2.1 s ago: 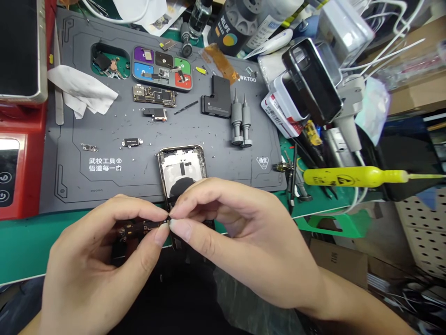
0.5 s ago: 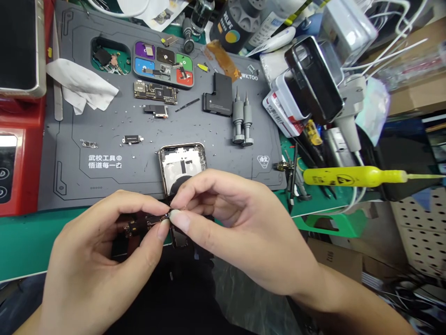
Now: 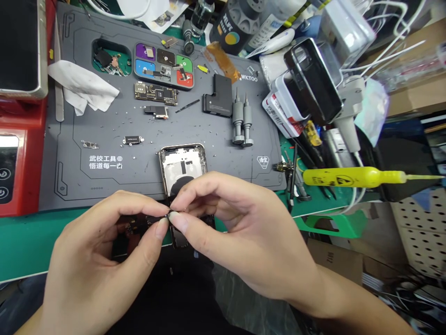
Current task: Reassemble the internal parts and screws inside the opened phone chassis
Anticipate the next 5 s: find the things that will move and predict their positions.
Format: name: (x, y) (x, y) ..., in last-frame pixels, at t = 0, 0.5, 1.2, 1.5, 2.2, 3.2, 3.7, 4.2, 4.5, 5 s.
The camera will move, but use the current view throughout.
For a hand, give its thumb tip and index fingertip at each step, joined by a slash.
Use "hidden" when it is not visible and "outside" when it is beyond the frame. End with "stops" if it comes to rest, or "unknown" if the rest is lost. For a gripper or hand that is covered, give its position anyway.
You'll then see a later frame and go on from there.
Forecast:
black flex cable assembly: (141, 224) (144, 224) (149, 229) (151, 231) (167, 245) (170, 235) (172, 235) (171, 237) (173, 237) (170, 242)
left hand: (154, 221)/(165, 216) (170, 223)/(170, 216) (155, 223)/(168, 227) (153, 224)/(170, 226) (159, 247)/(176, 233) (171, 230)/(186, 230) (174, 228)/(182, 234) (175, 229)/(179, 239) (230, 234)/(198, 213) (175, 234)/(181, 238)
right hand: (170, 219)/(177, 216) (159, 230)/(175, 214) (173, 228)/(176, 216) (163, 242)/(174, 225) (186, 243)/(192, 249) (179, 243)/(202, 239) (181, 247)/(195, 233) (185, 240)/(195, 235) (184, 238)/(195, 237) (183, 238)/(200, 237)

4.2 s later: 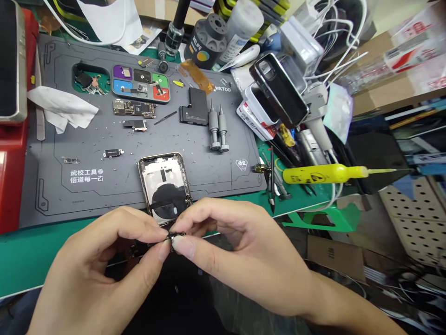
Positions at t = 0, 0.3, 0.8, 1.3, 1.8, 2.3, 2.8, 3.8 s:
left hand: (154, 238)/(155, 247) (199, 239)/(172, 221) (154, 243)/(156, 246) (182, 243)/(165, 228) (150, 242)/(156, 248) (179, 241)/(165, 229) (152, 237)/(160, 243) (159, 242)/(162, 233)
right hand: (158, 248)/(169, 243) (159, 246)/(169, 244) (157, 247)/(173, 244) (163, 255)/(169, 237) (168, 255)/(170, 244) (169, 245)/(170, 245) (167, 248)/(172, 244) (164, 238)/(178, 234)

